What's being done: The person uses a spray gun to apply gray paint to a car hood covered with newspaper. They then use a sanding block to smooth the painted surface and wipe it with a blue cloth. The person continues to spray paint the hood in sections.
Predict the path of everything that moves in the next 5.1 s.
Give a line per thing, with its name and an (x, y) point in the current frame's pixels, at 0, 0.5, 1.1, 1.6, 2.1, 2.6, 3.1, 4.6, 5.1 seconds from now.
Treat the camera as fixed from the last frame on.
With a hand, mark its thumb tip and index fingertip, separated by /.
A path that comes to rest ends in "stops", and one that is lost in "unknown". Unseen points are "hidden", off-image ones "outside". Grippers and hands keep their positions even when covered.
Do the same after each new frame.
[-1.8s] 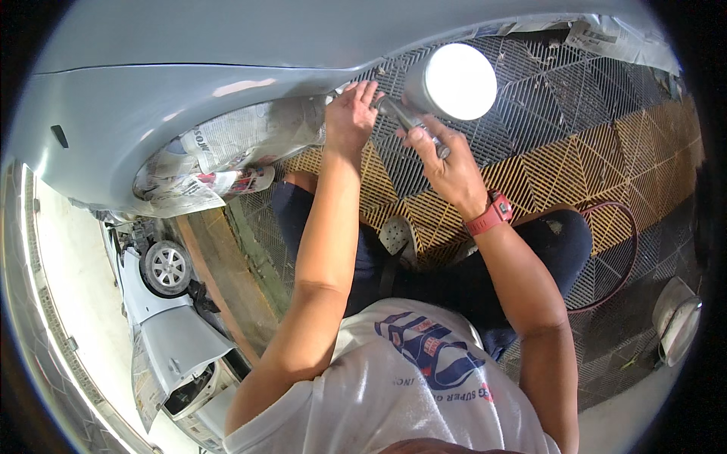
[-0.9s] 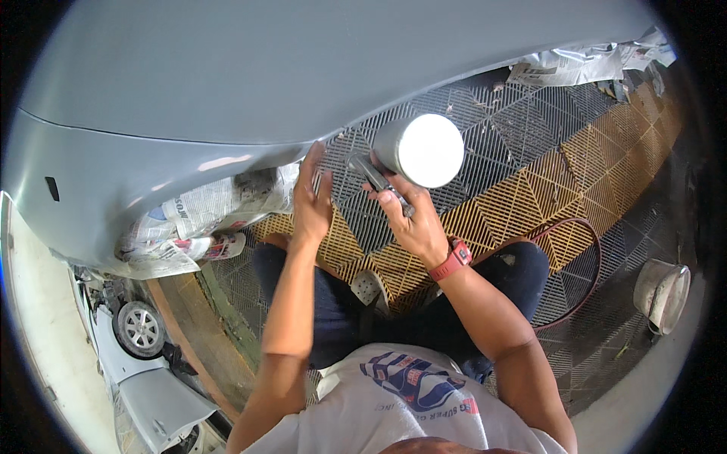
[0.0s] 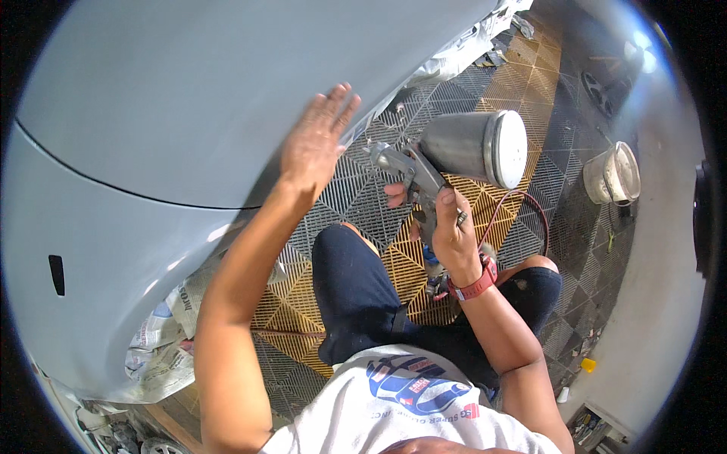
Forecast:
metal spray gun with paint cup: (437, 165) (429, 134) (494, 76) (500, 88) (547, 94) (544, 59) (568, 15) outside outside
left hand: (346, 143)/(356, 98) (342, 161)/(357, 124) (419, 41)/(441, 14) (376, 113)/(392, 87) (472, 9)/outside outside outside unknown
right hand: (448, 186)/(407, 168) (427, 159)/(407, 145) (491, 86)/(477, 83) (500, 102)/(490, 90) (546, 100)/(536, 86) (545, 69)/(531, 55) (576, 23)/(548, 7) (572, 10)/outside (572, 12)/(529, 4)

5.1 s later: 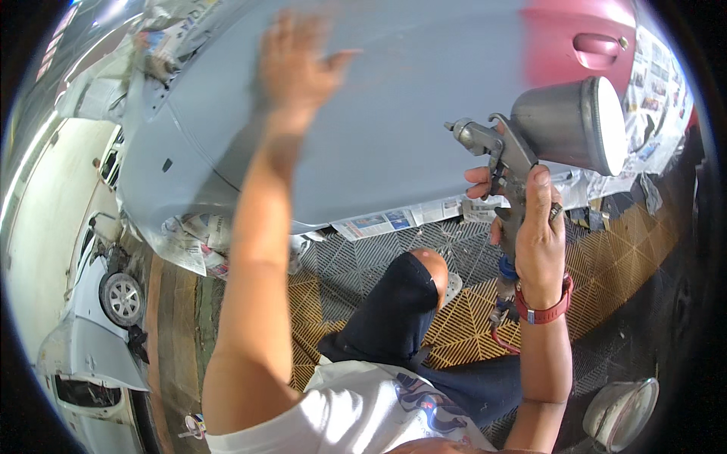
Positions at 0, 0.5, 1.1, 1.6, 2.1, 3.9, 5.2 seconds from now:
metal spray gun with paint cup: (523, 142) (553, 221) (569, 277) (565, 284) (548, 269) (459, 236) (403, 253)
left hand: (351, 55)/(324, 13) (348, 136)/(331, 102) (579, 129)/(603, 113) (561, 172)/(584, 170) (486, 183)/(506, 193) (394, 231)/(415, 216) (365, 183)/(342, 151)
right hand: (542, 163)/(494, 151) (548, 238)/(535, 211) (560, 282)/(562, 263) (550, 286)/(561, 274) (537, 273)/(533, 261) (458, 246)/(437, 245) (400, 269)/(385, 256)

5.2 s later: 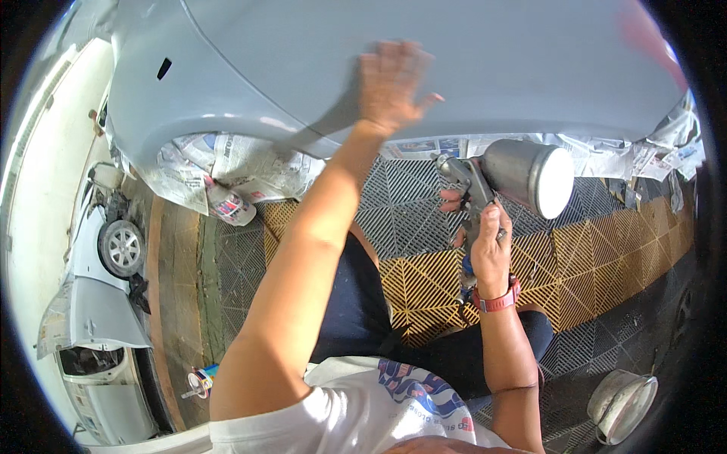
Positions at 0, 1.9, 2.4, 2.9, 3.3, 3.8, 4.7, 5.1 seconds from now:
metal spray gun with paint cup: (491, 182) (396, 183) (306, 149) (262, 135) (199, 73) (164, 39) (167, 9) (216, 9)
left hand: (427, 97)/(409, 52) (354, 173)/(351, 158) (214, 100)/(189, 112) (142, 147)/(141, 157) (157, 65)/(134, 72) (138, 34)/(118, 34) (137, 0)/outside (183, 3)/outside
right hand: (493, 201)/(460, 184) (393, 210)/(397, 182) (292, 167)/(317, 145) (241, 153)/(280, 131) (171, 80)/(221, 70) (134, 37)/(186, 34) (136, 14)/(193, 17) (187, 9)/(235, 22)

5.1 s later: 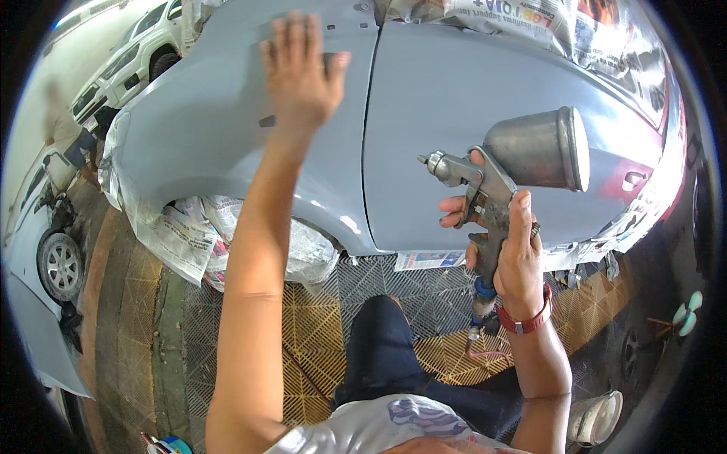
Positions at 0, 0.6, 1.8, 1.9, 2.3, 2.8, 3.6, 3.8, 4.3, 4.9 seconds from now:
metal spray gun with paint cup: (500, 174) (548, 197) (564, 235) (548, 227) (498, 212) (483, 227) (468, 239) (468, 244) (440, 268) (440, 310)
left hand: (337, 57)/(308, 22) (457, 87)/(456, 40) (371, 61)/(334, 24) (394, 66)/(360, 26) (229, 54)/(196, 44) (145, 86)/(132, 85) (135, 164)/(127, 177) (149, 178)/(141, 195) (298, 177)/(244, 175) (399, 334)/(385, 298)
right hand: (524, 185)/(467, 169) (573, 217)/(523, 189) (585, 248)/(548, 216) (574, 242)/(532, 210) (527, 225)/(478, 197) (505, 239)/(466, 211) (485, 250)/(453, 228) (485, 258)/(454, 232) (443, 295)/(432, 276) (434, 331)/(437, 320)

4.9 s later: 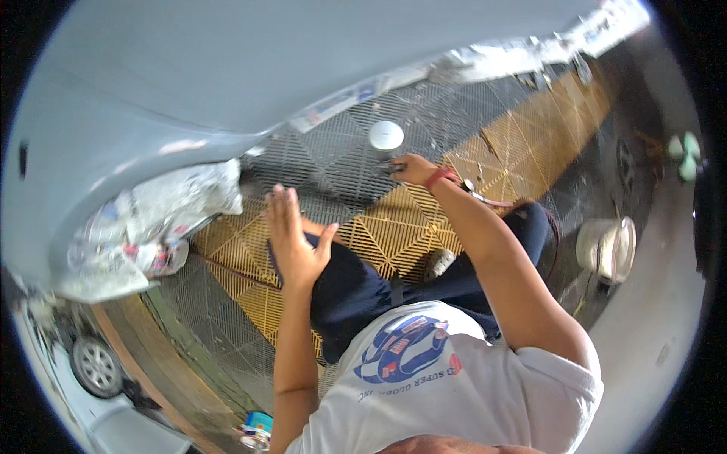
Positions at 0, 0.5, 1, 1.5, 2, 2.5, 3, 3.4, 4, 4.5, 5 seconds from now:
metal spray gun with paint cup: (386, 150) (380, 167) (390, 169) stops
dark sandpaper with yellow backing pad: hidden hidden hidden (605, 257) (605, 257) (605, 257) (605, 257) (607, 260) (618, 256) (622, 258) (651, 249)
left hand: (331, 224)/(286, 190) (347, 232)/(324, 205) (394, 321)/(379, 291) (591, 346)/(580, 314) (619, 360)/(601, 361) (623, 338)/(615, 335) (628, 329)/(620, 324) (622, 333)/(616, 328) (623, 330)/(616, 327) (620, 333)/(614, 330) (642, 262)/(635, 250)
right hand: (390, 178)/(389, 163) (394, 186)/(392, 181) (533, 247)/(531, 241) (529, 403)/(522, 405) (630, 266)/(625, 265) (584, 259)/(581, 261) (586, 253)/(584, 260) (603, 261)/(598, 264) (612, 262)/(609, 266) (616, 274)/(615, 272) (645, 261)/(640, 262)

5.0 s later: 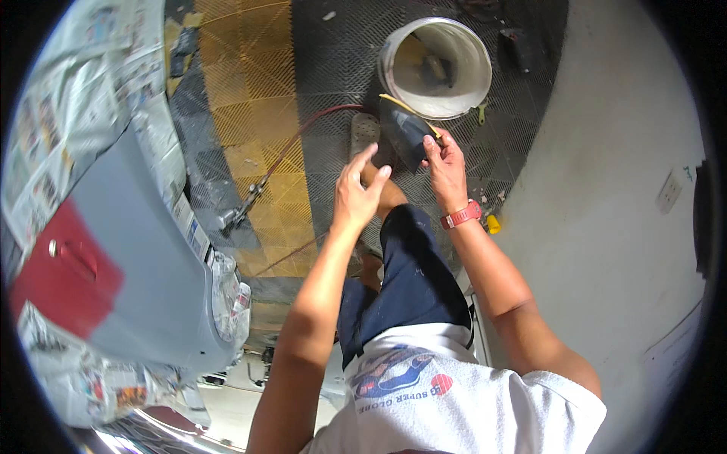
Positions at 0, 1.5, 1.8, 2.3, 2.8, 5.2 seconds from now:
dark sandpaper with yellow backing pad: (406, 131) (321, 386) (304, 389) (282, 388) (273, 389) (303, 391)
left hand: (387, 173)/(373, 150) (322, 381)/(320, 376) (307, 383)/(306, 379) (290, 381)/(291, 379) (278, 384)/(276, 381) (222, 413)/(218, 419)
right hand: (424, 135)/(420, 135) (315, 382)/(313, 376) (301, 383)/(297, 379) (277, 383)/(272, 383) (275, 384)/(272, 383) (308, 383)/(308, 379)

